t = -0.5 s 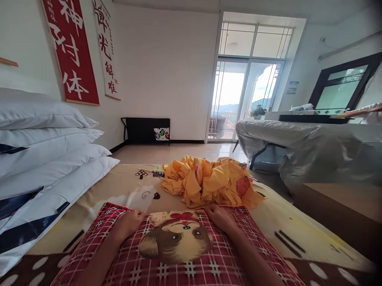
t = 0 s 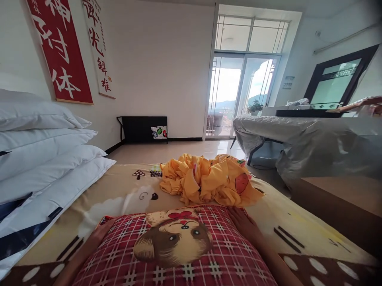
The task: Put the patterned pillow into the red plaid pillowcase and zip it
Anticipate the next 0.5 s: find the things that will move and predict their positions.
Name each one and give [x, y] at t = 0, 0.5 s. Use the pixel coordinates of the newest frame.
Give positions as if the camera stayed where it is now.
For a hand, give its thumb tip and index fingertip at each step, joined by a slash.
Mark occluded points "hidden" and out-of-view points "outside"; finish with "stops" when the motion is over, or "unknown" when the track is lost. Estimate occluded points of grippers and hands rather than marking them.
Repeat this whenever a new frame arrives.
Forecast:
red plaid pillow with bear print: [176, 254] [170, 278]
left hand: [114, 223]/[122, 216] [90, 215]/[96, 209]
right hand: [231, 221]/[225, 211] [249, 217]/[244, 212]

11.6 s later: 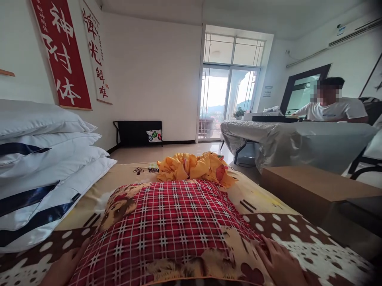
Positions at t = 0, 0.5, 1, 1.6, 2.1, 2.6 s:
red plaid pillow with bear print: [173, 234] [174, 237] [172, 236] [172, 225] [171, 229] [170, 234]
right hand: [257, 249]/[255, 240] [284, 240]/[278, 234] [213, 202]/[209, 198] [186, 195]/[189, 203] unknown

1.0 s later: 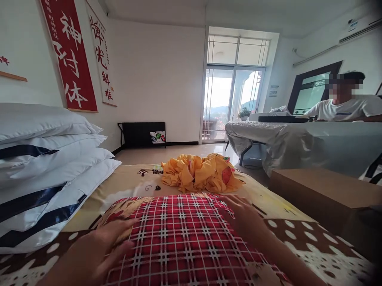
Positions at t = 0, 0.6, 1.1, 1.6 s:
red plaid pillow with bear print: [179, 242] [178, 229] [177, 234] [176, 239]
left hand: [147, 234]/[155, 217] [159, 200]/[158, 206] unknown
right hand: [221, 207]/[217, 203] [192, 198]/[195, 207] unknown

